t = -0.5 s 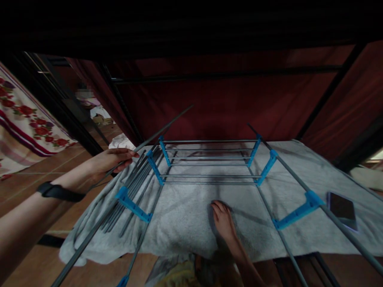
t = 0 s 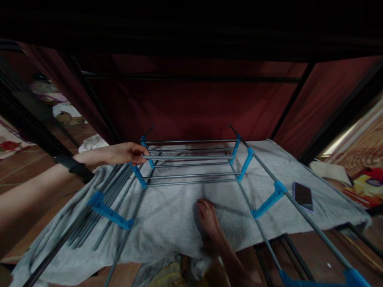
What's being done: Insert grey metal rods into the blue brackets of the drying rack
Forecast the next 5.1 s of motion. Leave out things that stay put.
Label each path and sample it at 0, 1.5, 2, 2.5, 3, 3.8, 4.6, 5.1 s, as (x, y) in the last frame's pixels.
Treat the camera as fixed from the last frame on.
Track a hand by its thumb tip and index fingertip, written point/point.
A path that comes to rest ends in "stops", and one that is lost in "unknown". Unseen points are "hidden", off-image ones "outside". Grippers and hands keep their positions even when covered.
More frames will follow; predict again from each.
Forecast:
grey metal rod: (174, 159) (187, 201) (193, 200) stops
left hand: (146, 163)/(146, 163) (166, 207)/(171, 204) (159, 205)/(164, 204) (154, 205)/(157, 202) (152, 206)/(155, 201) (156, 206)/(157, 202) (147, 204)/(141, 203) (153, 201)/(153, 201)
right hand: (203, 211)/(195, 204) (229, 195)/(229, 194) (234, 198)/(233, 197) (234, 199)/(234, 197) (233, 198)/(234, 196) (234, 194)/(234, 194) (234, 198)/(234, 197) (234, 199)/(234, 198)

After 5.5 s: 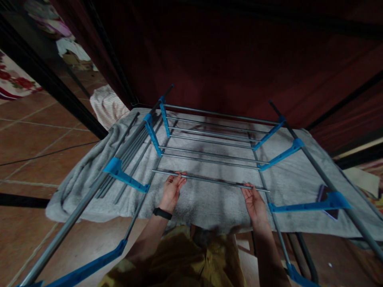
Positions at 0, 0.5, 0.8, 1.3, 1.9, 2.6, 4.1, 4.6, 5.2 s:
left hand: (181, 176)/(180, 174) (183, 176)/(182, 177) (185, 177)/(183, 177) (187, 176)/(184, 174) (188, 172)/(185, 170) (190, 172)/(187, 171) (189, 177)/(186, 178) (193, 180)/(191, 181) (203, 187)/(201, 189)
right hand: (253, 188)/(252, 186) (253, 188)/(253, 188) (254, 188)/(252, 188) (254, 188)/(253, 188) (256, 188)/(254, 187) (256, 188)/(254, 188) (261, 188)/(257, 184) (256, 188)/(255, 186) (257, 187)/(256, 186)

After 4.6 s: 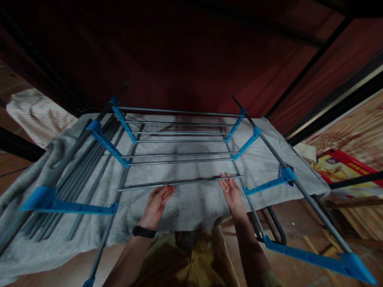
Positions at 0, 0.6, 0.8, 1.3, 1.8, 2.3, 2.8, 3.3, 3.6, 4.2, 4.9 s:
grey metal rod: (184, 183) (183, 183) (184, 183) (185, 184) (188, 183) (190, 182) (189, 179) (190, 176) (194, 173) (198, 170) (198, 172)
left hand: (168, 186)/(166, 188) (179, 192)/(178, 194) (178, 191)/(179, 191) (168, 189)/(173, 184) (167, 190)/(172, 185) (169, 190)/(174, 184) (169, 189)/(170, 185) (167, 188)/(167, 182) (168, 186)/(168, 182) (174, 187)/(173, 182) (164, 195)/(167, 190)
right hand: (230, 179)/(229, 177) (231, 178)/(231, 177) (232, 178)/(231, 177) (232, 178)/(231, 177) (230, 178)/(230, 177) (227, 176)/(228, 175) (227, 170)/(228, 170) (227, 164)/(226, 162) (224, 162)/(223, 160) (216, 162)/(215, 159) (219, 161)/(216, 158)

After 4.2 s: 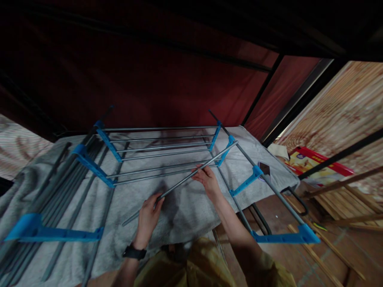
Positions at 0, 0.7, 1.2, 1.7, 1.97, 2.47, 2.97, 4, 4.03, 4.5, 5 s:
grey metal rod: (185, 179) (185, 181) (188, 177) (185, 167) (188, 162) (192, 151) (159, 181) (169, 186) (169, 186) (174, 189) (175, 189)
left hand: (163, 200)/(162, 195) (154, 209)/(156, 204) (161, 210)/(164, 206) (176, 212)/(176, 211) (181, 210)/(179, 204) (166, 183)/(166, 180) (152, 171)/(150, 166) (140, 189)/(140, 188) (140, 189)/(140, 188) (142, 194)/(142, 192) (126, 204)/(128, 202)
right hand: (199, 169)/(198, 167) (201, 168)/(199, 166) (185, 181)/(185, 179) (174, 197)/(175, 196) (180, 192)/(180, 189) (195, 177)/(194, 170) (195, 194)/(189, 189) (224, 180)/(227, 176) (224, 180)/(227, 176) (226, 177)/(230, 178) (224, 174)/(229, 176)

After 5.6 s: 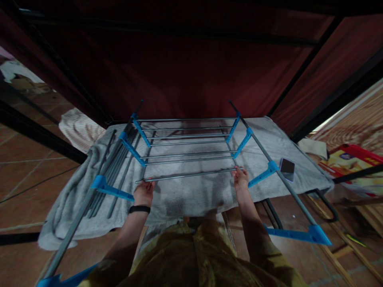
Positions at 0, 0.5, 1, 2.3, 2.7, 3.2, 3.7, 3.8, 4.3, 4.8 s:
right hand: (237, 168)/(242, 170) (238, 168)/(242, 171) (235, 169)/(239, 171) (233, 170)/(237, 172) (231, 170)/(234, 172) (229, 170)/(232, 172) stops

